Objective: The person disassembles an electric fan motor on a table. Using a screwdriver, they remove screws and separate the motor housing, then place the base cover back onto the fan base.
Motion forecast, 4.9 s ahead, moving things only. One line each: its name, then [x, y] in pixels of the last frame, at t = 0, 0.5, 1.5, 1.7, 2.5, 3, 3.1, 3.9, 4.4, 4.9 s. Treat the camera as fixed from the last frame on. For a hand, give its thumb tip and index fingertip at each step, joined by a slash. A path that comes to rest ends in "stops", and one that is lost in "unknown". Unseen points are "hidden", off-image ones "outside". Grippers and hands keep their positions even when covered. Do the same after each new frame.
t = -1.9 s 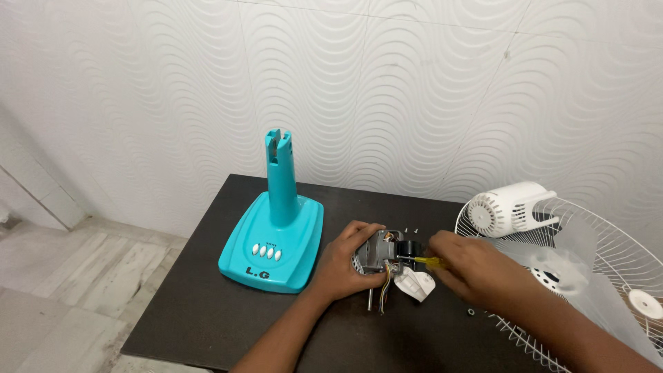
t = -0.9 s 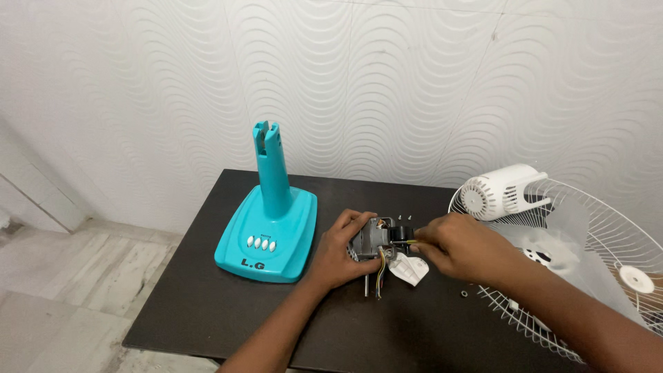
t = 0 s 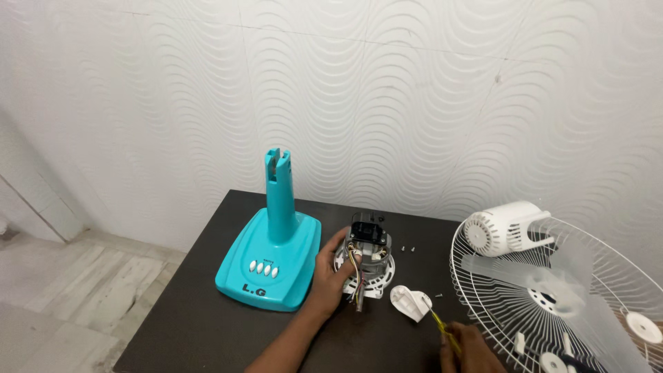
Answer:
grey metal fan motor: [366, 257] [361, 249] [349, 242] [348, 242] [352, 239] [359, 248] [364, 252] [379, 248] stops
yellow screwdriver: [443, 328] [458, 323] [451, 347] stops
left hand: [360, 256]/[356, 228] [343, 241]/[360, 237] [335, 239]/[347, 233] [335, 238]/[346, 233] [340, 240]/[349, 230] [369, 262]/[345, 226] [380, 276]/[354, 233] [376, 273]/[366, 237] [362, 273]/[368, 248] [367, 269]/[376, 252]
right hand: [448, 341]/[452, 329] [458, 339]/[460, 328] [496, 330]/[491, 327] [588, 309]/[582, 307] [563, 304]/[561, 300] [489, 299]/[489, 290] [456, 293]/[455, 271] [390, 280]/[411, 248] [391, 291]/[409, 252] [394, 297]/[413, 259]

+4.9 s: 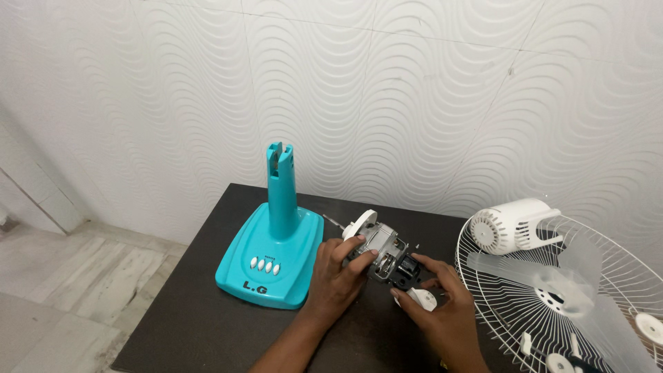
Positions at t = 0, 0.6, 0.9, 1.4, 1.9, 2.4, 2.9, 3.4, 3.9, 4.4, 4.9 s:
grey metal fan motor: [380, 248] [381, 249] [385, 256] [385, 268] [384, 267] [380, 263] [378, 262] [378, 264] [380, 267] [385, 269] [378, 257]
black gearbox cover with white knob: [578, 360] [578, 360] [578, 360] [578, 360] [578, 360] [578, 360] [578, 360] [572, 359] [572, 325] [521, 300] [503, 287]
left hand: [366, 267]/[375, 250] [365, 270]/[373, 247] [374, 282]/[377, 238] [392, 299]/[386, 243] [357, 245]/[367, 221] [384, 272]/[377, 241] [385, 281]/[367, 247] [374, 261]/[362, 248] [383, 293]/[363, 240] [388, 300]/[367, 250] [387, 281]/[360, 249]
right hand: [394, 296]/[413, 256] [395, 297]/[408, 269] [404, 282]/[421, 264] [415, 272]/[420, 272] [415, 262]/[418, 267] [411, 271]/[415, 262] [513, 279]/[509, 273] outside/[583, 363] [585, 332]/[581, 325] [529, 311]/[523, 288] [509, 297]/[500, 280]

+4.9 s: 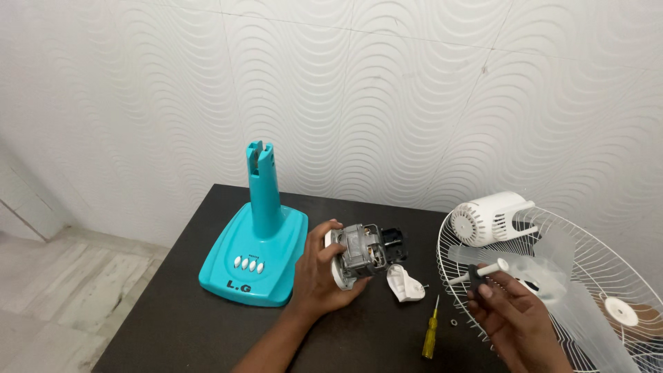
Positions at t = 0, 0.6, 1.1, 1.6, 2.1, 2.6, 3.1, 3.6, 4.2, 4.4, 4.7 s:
grey metal fan motor: [359, 252] [379, 262] [379, 262] [378, 260] [378, 259] [378, 259] [379, 258] [376, 257] [376, 258] [377, 259] [380, 262]
black gearbox cover with white knob: [478, 277] [447, 269] [432, 267] [427, 267] [427, 266] [424, 265] [419, 267] [413, 264] [410, 259] [412, 263] [414, 267]
left hand: [370, 275]/[342, 244] [375, 282]/[364, 261] [374, 286]/[366, 264] [374, 283]/[365, 264] [372, 282]/[365, 262] [371, 285]/[366, 263] [370, 286]/[368, 264] [371, 284]/[363, 259] [372, 281]/[365, 257] [371, 283]/[366, 260] [370, 287]/[370, 263]
right hand: [487, 288]/[480, 273] [460, 286]/[456, 260] [446, 281]/[443, 257] [440, 279]/[439, 256] [443, 282]/[442, 260] [440, 277]/[438, 256] [433, 275]/[430, 263] [416, 293]/[422, 248] [419, 276]/[423, 241] [404, 279]/[424, 241] [406, 282]/[425, 242]

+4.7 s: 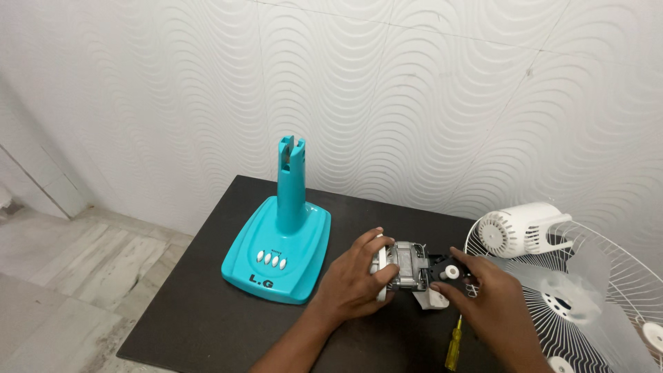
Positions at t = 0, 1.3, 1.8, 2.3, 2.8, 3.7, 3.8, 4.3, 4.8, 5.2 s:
grey metal fan motor: [406, 265] [407, 269] [407, 270] [405, 269] [370, 239] [399, 272] [398, 273] [410, 288] [448, 290] [593, 299]
black gearbox cover with white knob: [449, 275] [451, 283] [447, 285] [446, 282] [396, 218] [415, 238] [416, 239] [431, 260] [489, 257] [651, 297]
left hand: [393, 290]/[396, 266] [393, 292]/[398, 265] [390, 290]/[400, 266] [391, 289]/[396, 266] [387, 266]/[345, 218] [388, 294]/[383, 237] [388, 293]/[384, 239] [395, 309]/[396, 251] [364, 258]/[402, 247] [367, 246]/[376, 236]
right hand: [431, 287]/[451, 248] [432, 290]/[446, 255] [436, 304]/[427, 248] [426, 297]/[435, 246] [455, 283]/[475, 241] [419, 252]/[413, 227] [421, 250]/[415, 236] [433, 272]/[427, 257] [502, 262]/[483, 264] outside/[641, 306]

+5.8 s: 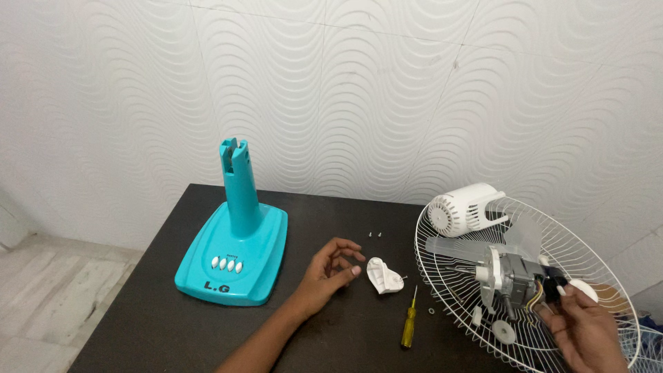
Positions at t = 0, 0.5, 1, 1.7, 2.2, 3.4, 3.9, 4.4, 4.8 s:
grey metal fan motor: [517, 280] [503, 269] [507, 296] [509, 303] [483, 299] stops
black gearbox cover with white knob: [552, 276] [540, 261] [536, 288] [542, 290] [539, 294] [539, 294] [539, 294] hidden hidden
teal fan base: [233, 243] [233, 243] [233, 243] [233, 243] [239, 246] [239, 242] [209, 237] [220, 238] [220, 234]
black vented base cover: hidden hidden hidden hidden hidden [278, 267] [278, 267] [290, 254] [296, 254]
left hand: [357, 270]/[357, 250] [362, 274]/[362, 255] [362, 276]/[361, 259] [246, 205]/[235, 207] [259, 224]/[245, 190] [219, 218]/[260, 221] [186, 204]/[233, 199] [198, 211]/[239, 205] [205, 209]/[240, 202]
right hand: [570, 291]/[555, 287] [558, 274]/[545, 269] [561, 277]/[540, 274] [531, 281]/[551, 277] [403, 294]/[408, 270] [296, 316]/[309, 286] [314, 302]/[324, 291] [312, 300]/[318, 283] [311, 296]/[318, 289]

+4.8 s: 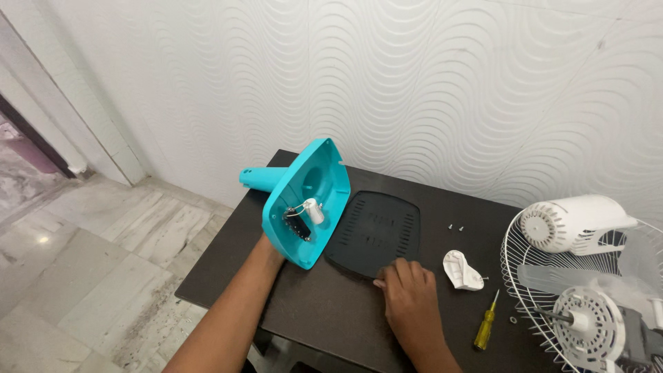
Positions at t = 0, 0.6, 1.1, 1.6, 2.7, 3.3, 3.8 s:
teal fan base: [302, 201] [303, 216] [335, 213] [348, 209] [349, 204] [341, 222] [332, 247]
black vented base cover: [375, 235] [424, 205] [369, 248] [358, 265] [367, 248] [414, 208] [370, 209]
left hand: [290, 175]/[321, 175] [315, 186]/[341, 189] [317, 209]/[324, 221] [357, 277]/[358, 199] [337, 253]/[326, 230] [328, 249]/[337, 239] [331, 241]/[335, 232]
right hand: [376, 280]/[383, 275] [499, 217]/[481, 215] [432, 239]/[411, 242] [420, 245]/[400, 253] [414, 249]/[417, 244] [395, 253]/[399, 241] [417, 239]/[414, 224]

